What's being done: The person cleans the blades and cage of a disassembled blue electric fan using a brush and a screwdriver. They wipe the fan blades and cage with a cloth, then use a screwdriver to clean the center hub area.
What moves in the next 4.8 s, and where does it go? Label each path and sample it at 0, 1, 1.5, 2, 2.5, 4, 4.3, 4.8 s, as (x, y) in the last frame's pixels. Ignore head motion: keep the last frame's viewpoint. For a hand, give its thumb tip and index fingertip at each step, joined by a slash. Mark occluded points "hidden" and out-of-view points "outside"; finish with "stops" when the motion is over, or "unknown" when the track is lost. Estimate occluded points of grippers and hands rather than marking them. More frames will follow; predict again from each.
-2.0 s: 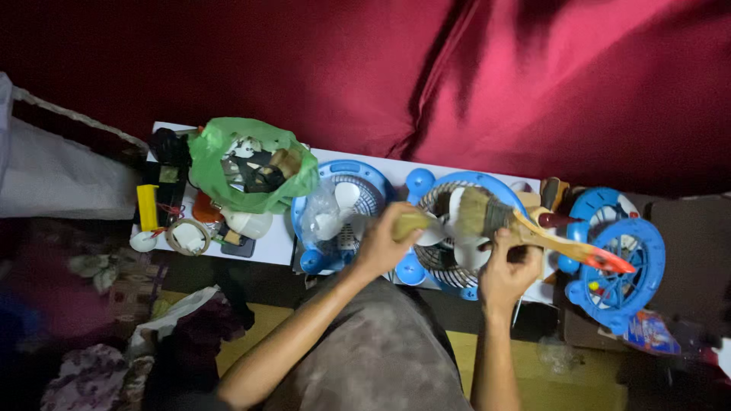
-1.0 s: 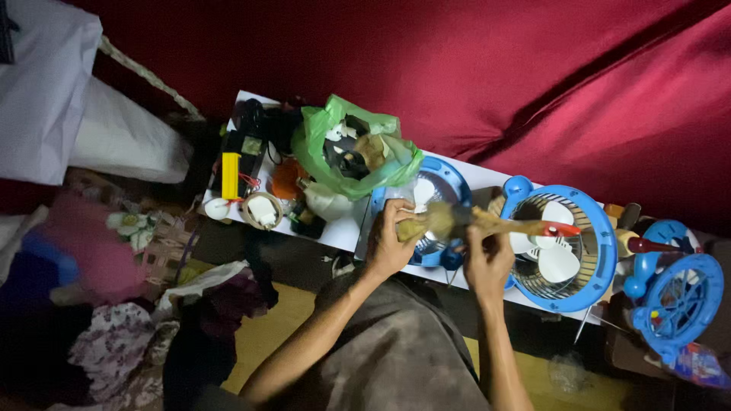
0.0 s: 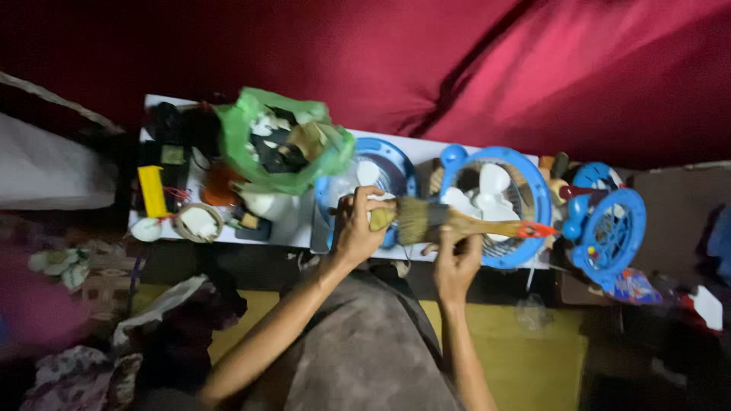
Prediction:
wooden paintbrush with red-tipped handle: (473, 225) (564, 196) (533, 188) (548, 191) (605, 198) (587, 230) (599, 239) (604, 241)
yellow cleaning cloth: (380, 217) (489, 227) (491, 219) (493, 216) (494, 213) hidden hidden hidden
blue fan cage with white blades: (495, 207) (509, 208) (510, 207) (507, 205) (528, 209) (508, 214) (511, 217) (517, 220)
left hand: (389, 216)/(380, 193) (492, 233)/(494, 202) (493, 230)/(495, 202) (490, 225)/(491, 201) (515, 216)/(495, 187) (492, 228)/(493, 201) (487, 226)/(492, 207) (492, 224)/(500, 206)
right hand: (445, 227)/(451, 214) (541, 198)/(545, 190) (526, 198)/(527, 192) (539, 195)/(543, 185) (582, 199)/(582, 191) (576, 234)/(578, 229) (584, 239)/(585, 234) (586, 240)/(590, 234)

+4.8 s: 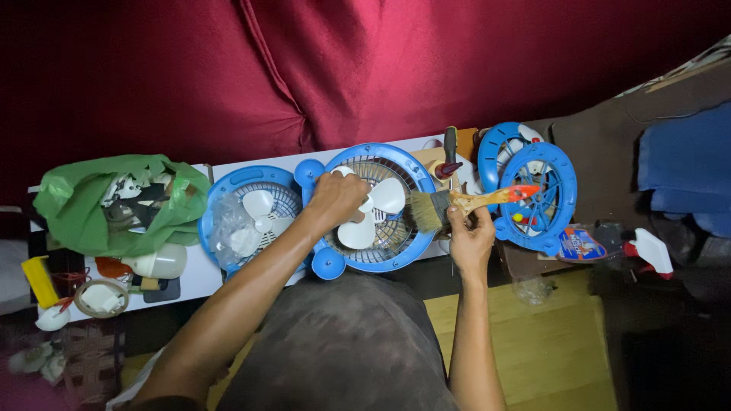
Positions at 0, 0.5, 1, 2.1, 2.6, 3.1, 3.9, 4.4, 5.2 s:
wooden paintbrush with red-tipped handle: (471, 203) (473, 205) (430, 209) (461, 206) (429, 193) (433, 191) (421, 185) (413, 184) (391, 194)
left hand: (357, 217)/(360, 198) (364, 203)/(374, 196) (360, 206)/(381, 191) (333, 192)/(333, 176) (347, 228)/(332, 195) (368, 206)/(364, 186) (367, 206)/(362, 187) (366, 204)/(364, 184) (366, 232)/(359, 202)
right hand: (452, 208)/(458, 200) (457, 206)/(460, 200) (419, 210)/(427, 199) (442, 204)/(452, 199) (416, 197)/(424, 188) (418, 194)/(422, 184) (403, 192)/(408, 180) (406, 187)/(412, 178) (384, 211)/(385, 190)

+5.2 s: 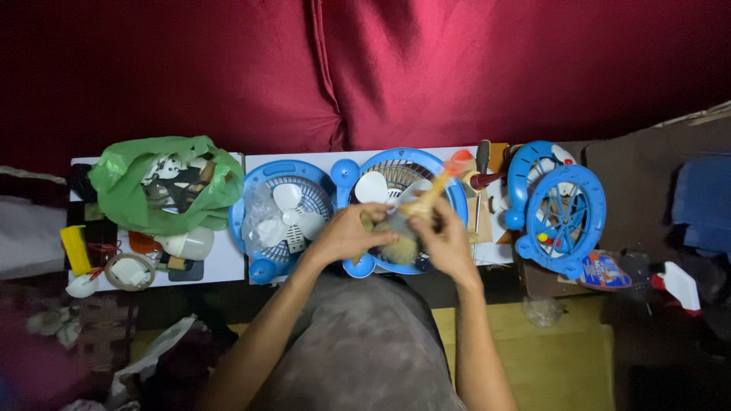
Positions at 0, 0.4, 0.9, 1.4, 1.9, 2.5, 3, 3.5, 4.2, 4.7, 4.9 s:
wooden paintbrush with red-tipped handle: (423, 203) (313, 182) (325, 195) (314, 191) (313, 192) (314, 193) (319, 194) (319, 191) (446, 208) (430, 209) (435, 214)
yellow cleaning cloth: (369, 220) (300, 238) (309, 252) (305, 249) (305, 251) (305, 252) (309, 252) (305, 251) hidden hidden hidden
left hand: (394, 239)/(388, 207) (316, 215)/(321, 213) (325, 226)/(331, 226) (315, 220)/(325, 217) (314, 220)/(324, 218) (315, 220)/(324, 219) (319, 222)/(328, 222) (324, 222)/(330, 215) (391, 224)/(389, 203) stops
right hand: (414, 219)/(416, 198) (405, 213)/(385, 209) (399, 207)/(381, 197) (390, 212)/(386, 187) (393, 216)/(386, 193) (403, 219)/(384, 216) (399, 213)/(383, 213) (406, 222)/(372, 219) (437, 206)/(440, 196) (428, 208)/(430, 196) (427, 209)/(427, 201)

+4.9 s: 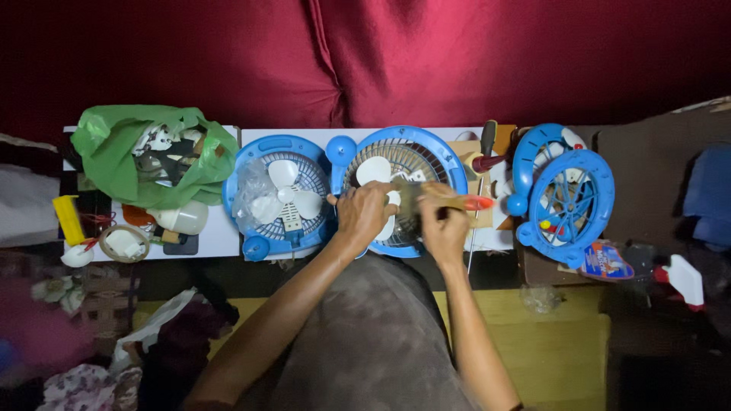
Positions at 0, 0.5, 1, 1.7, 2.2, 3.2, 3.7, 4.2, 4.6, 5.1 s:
wooden paintbrush with red-tipped handle: (439, 200) (496, 202) (361, 162) (317, 173) (317, 167) (322, 170) (338, 168) (369, 159) (474, 184) (463, 185)
yellow cleaning cloth: hidden hidden hidden (314, 235) (313, 230) (316, 233) (320, 232) (333, 207) hidden hidden
left hand: (395, 208)/(394, 187) (394, 211)/(397, 185) (345, 196)/(346, 192) (320, 205)/(322, 207) (317, 200)/(323, 203) (322, 200)/(330, 201) (337, 204)/(345, 203) (360, 191)/(356, 182) (395, 200)/(385, 179) (395, 198)/(387, 180)
right hand: (430, 195)/(431, 186) (476, 195)/(484, 184) (410, 215)/(403, 183) (390, 200)/(390, 174) (389, 181)/(410, 172) (399, 198)/(394, 177) (392, 207)/(386, 180) (410, 195)/(406, 171) (442, 181)/(448, 168) (435, 182)/(439, 171)

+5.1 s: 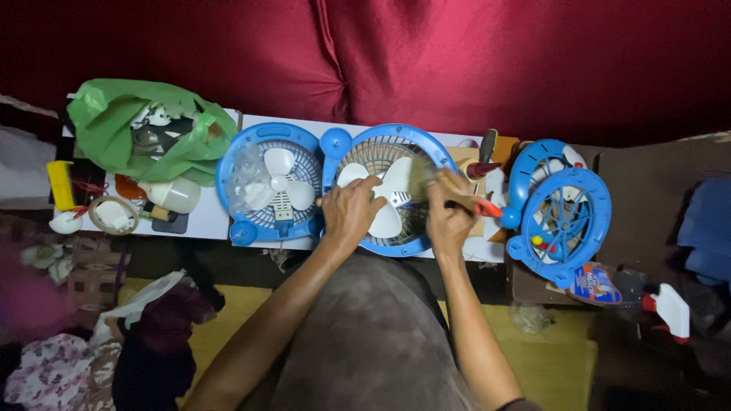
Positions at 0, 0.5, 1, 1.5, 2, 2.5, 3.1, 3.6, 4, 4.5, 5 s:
wooden paintbrush with red-tipped handle: (455, 193) (456, 193) (472, 195) (434, 178) (430, 174) (444, 186) (279, 192) (287, 204) (280, 215) (307, 218) (469, 256)
yellow cleaning cloth: hidden hidden hidden hidden hidden (314, 210) (207, 215) (207, 200) (215, 195) (180, 214) (305, 229)
left hand: (385, 199)/(379, 181) (385, 201)/(382, 182) (373, 198)/(386, 184) (385, 205)/(371, 184) (382, 202)/(377, 179) (302, 173)/(312, 178) (192, 194)/(201, 203) (226, 205)/(212, 184) (228, 188)/(224, 178) (202, 202)/(191, 189) (324, 230)/(318, 214)
right hand: (426, 187)/(432, 177) (436, 182)/(447, 168) (448, 185)/(458, 173) (416, 175)/(420, 160) (412, 177)/(418, 163) (415, 175)/(426, 159) (253, 195)/(260, 178) (263, 198)/(276, 181) (261, 212)/(272, 197) (288, 215)/(301, 198) (453, 243)/(466, 231)

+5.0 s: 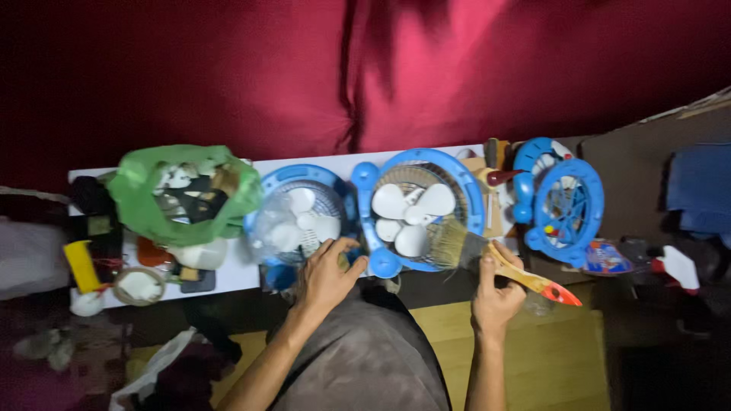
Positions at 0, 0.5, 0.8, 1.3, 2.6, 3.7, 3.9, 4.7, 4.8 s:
wooden paintbrush with red-tipped handle: (503, 267) (533, 233) (506, 214) (487, 232) (437, 242) (397, 213) (374, 213) (403, 186) (377, 190)
yellow cleaning cloth: (344, 261) (362, 240) (357, 237) (357, 232) (357, 233) (340, 250) stops
left hand: (363, 260)/(354, 245) (382, 230)/(362, 225) (375, 227)/(366, 229) (372, 225)/(361, 233) (371, 223)/(359, 221) (356, 224)/(353, 205) (356, 223)/(351, 207) (356, 225)/(350, 200) (355, 225)/(348, 199)
right hand: (487, 257)/(496, 245) (521, 233)/(521, 220) (505, 223)/(500, 214) (485, 239)/(479, 231) (435, 258)/(435, 253) (392, 217)/(389, 208) (373, 220)/(370, 209) (388, 194)/(387, 181) (378, 191)/(375, 177)

